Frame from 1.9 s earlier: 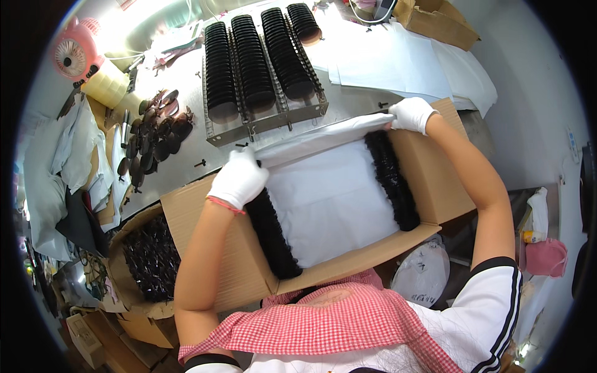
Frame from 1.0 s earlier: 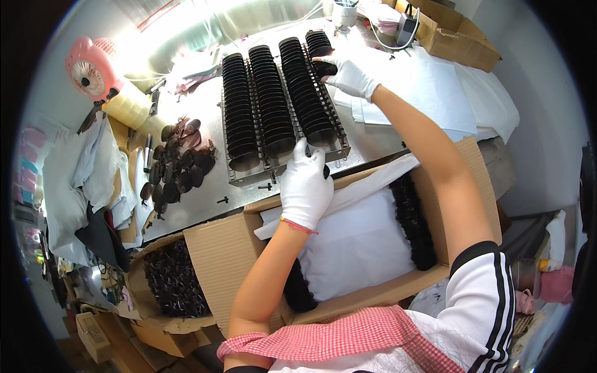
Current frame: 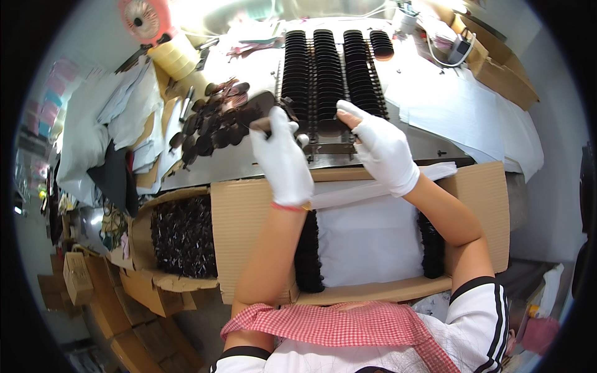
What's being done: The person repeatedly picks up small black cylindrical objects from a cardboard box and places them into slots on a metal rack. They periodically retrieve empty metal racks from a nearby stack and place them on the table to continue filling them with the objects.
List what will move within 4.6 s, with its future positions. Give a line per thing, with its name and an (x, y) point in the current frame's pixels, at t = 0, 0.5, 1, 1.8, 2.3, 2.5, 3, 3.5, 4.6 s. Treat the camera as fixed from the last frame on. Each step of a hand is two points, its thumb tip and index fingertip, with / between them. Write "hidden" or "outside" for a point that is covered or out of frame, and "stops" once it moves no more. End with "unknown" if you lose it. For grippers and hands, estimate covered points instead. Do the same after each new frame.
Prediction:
stack of dark lenses: (280, 121) (344, 167) (367, 151) (376, 144) (365, 153) (368, 153) (380, 167) (386, 206) (421, 232)
left hand: (283, 113)/(290, 119) (335, 138)/(346, 143) (376, 154)/(375, 145) (357, 113)/(355, 106) (383, 154)/(373, 146) (384, 154)/(374, 145) (372, 146)/(364, 130) (368, 185)/(381, 170) (410, 217)/(424, 206)
right hand: (361, 132)/(342, 111) (377, 107)/(376, 83) (377, 62)/(372, 47) (373, 142)/(358, 122) (370, 46)/(372, 37) (370, 48)/(367, 44) (401, 106)/(393, 89) (393, 75)/(392, 55) (410, 246)/(424, 228)

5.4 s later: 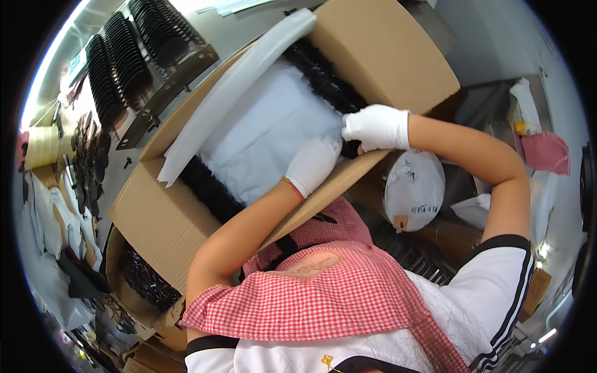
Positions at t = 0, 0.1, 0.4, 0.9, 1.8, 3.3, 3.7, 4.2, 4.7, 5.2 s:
white paper liner sheet: (261, 129) (261, 129) (261, 129) (251, 130) (246, 141) stops
stack of dark lenses: (128, 58) (128, 58) (128, 58) (128, 58) (128, 58) (128, 58) (133, 58) (158, 85) (175, 79) (189, 73)
left hand: (334, 155)/(331, 150) (333, 152)/(333, 146) (284, 142)/(279, 110) (212, 119)/(199, 88) (122, 159)/(112, 154) (165, 96)/(164, 99) (195, 83)/(190, 77) (151, 77)/(165, 67) (181, 74)/(181, 74) (190, 76)/(188, 69)
right hand: (363, 150)/(355, 139) (361, 151)/(352, 138) (325, 120)/(315, 106) (269, 66)/(250, 51) (199, 54)/(178, 37) (138, 59)/(153, 23) (140, 72)/(120, 59) (125, 58)/(104, 56) (131, 49)/(134, 23) (140, 50)/(122, 49)

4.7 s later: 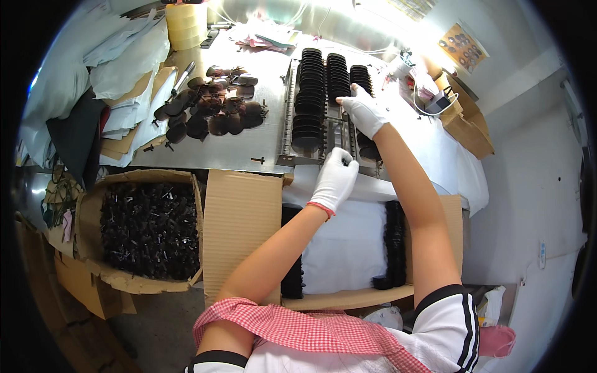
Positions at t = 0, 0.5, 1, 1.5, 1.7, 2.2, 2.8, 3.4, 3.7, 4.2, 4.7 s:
stack of dark lenses: (346, 160) (351, 166) (349, 158) (350, 166) (351, 166) (348, 155) (323, 185) (318, 185) (355, 195) (382, 263) (378, 272)
left hand: (353, 163)/(349, 161) (354, 170)/(350, 161) (344, 134)/(342, 130) (355, 170)/(350, 161) (358, 170)/(352, 162) (337, 126)/(326, 117) (335, 180)/(329, 160) (333, 180)/(319, 157) (338, 169)/(346, 160) (362, 270)/(372, 253) (363, 271)/(365, 262)
right hand: (337, 101)/(347, 83) (331, 104)/(324, 85) (356, 145)/(347, 124) (326, 82)/(323, 72) (328, 86)/(326, 69) (349, 130)/(337, 110) (328, 66)/(326, 56) (347, 75)/(339, 61) (346, 201)/(345, 168) (383, 271)/(381, 259) (377, 273)/(384, 265)

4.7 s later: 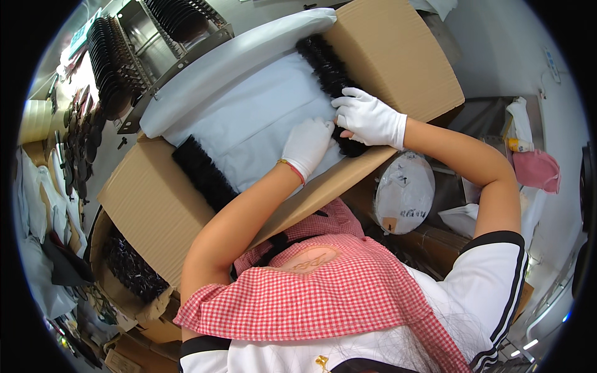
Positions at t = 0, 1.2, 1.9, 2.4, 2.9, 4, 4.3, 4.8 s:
stack of dark lenses: (110, 67) (110, 67) (172, 65) (173, 61) (144, 72) (129, 78) (150, 69) (153, 87)
left hand: (329, 142)/(324, 131) (135, 94)/(130, 89) (117, 71)/(94, 60) (118, 71)/(117, 72) (112, 92)/(124, 86) (119, 74)/(124, 71) (103, 48)/(91, 32) (116, 31)/(112, 20)
right hand: (344, 137)/(347, 123) (179, 95)/(162, 75) (159, 81)/(146, 64) (158, 83)/(149, 67) (132, 90)/(116, 58) (116, 101)/(111, 46) (147, 80)/(134, 59) (152, 95)/(133, 81)

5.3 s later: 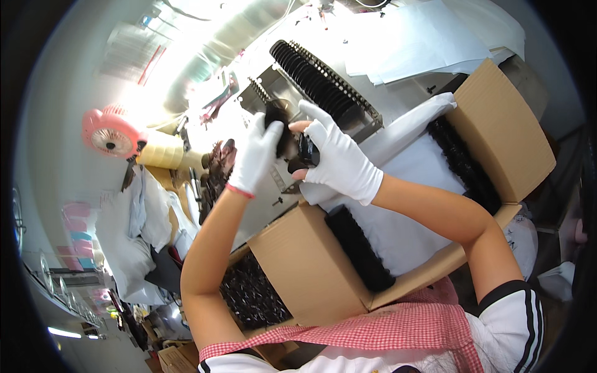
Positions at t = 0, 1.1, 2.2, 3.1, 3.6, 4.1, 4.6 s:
stack of dark lenses: (308, 150) (335, 213) (333, 209) stops
stack of dark lenses: (313, 82) (313, 82) (313, 82) (338, 133) (331, 135) (329, 117) (310, 116)
left hand: (278, 124)/(280, 125) (350, 195)/(341, 190) (352, 111)/(319, 100) (323, 121)/(311, 113) (333, 88)/(309, 82) (315, 111)/(308, 105) (299, 96)/(298, 104)
right hand: (299, 171)/(296, 128) (368, 222)/(361, 199) (340, 184)/(327, 152) (340, 147)/(336, 118) (337, 147)/(329, 126) (320, 138)/(327, 93) (311, 123)/(308, 98)

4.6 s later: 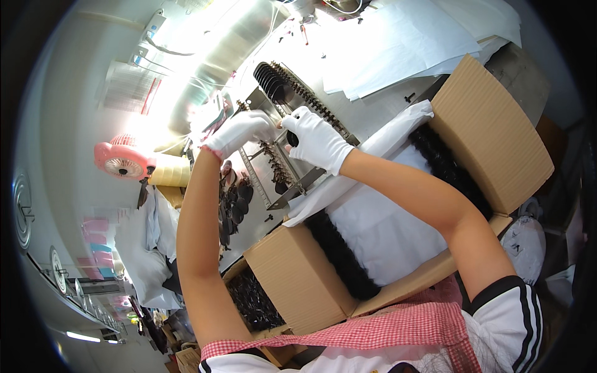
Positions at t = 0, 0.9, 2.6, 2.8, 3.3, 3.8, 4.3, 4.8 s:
stack of dark lenses: (292, 138) (292, 125) (339, 234) (357, 254) (365, 224) (339, 196) (332, 201) (335, 207)
left hand: (273, 126)/(276, 131) (282, 115)/(280, 112) (354, 225)/(336, 195) (377, 254)/(373, 230) (340, 230)/(332, 217) (334, 209)/(319, 207) (331, 217)/(314, 212) (316, 225)/(324, 207)
right hand: (289, 148)/(285, 124) (285, 142)/(288, 105) (342, 242)/(317, 208) (375, 266)/(347, 239) (375, 234)/(367, 211) (349, 199)/(344, 185) (346, 202)/(340, 188) (350, 206)/(336, 196)

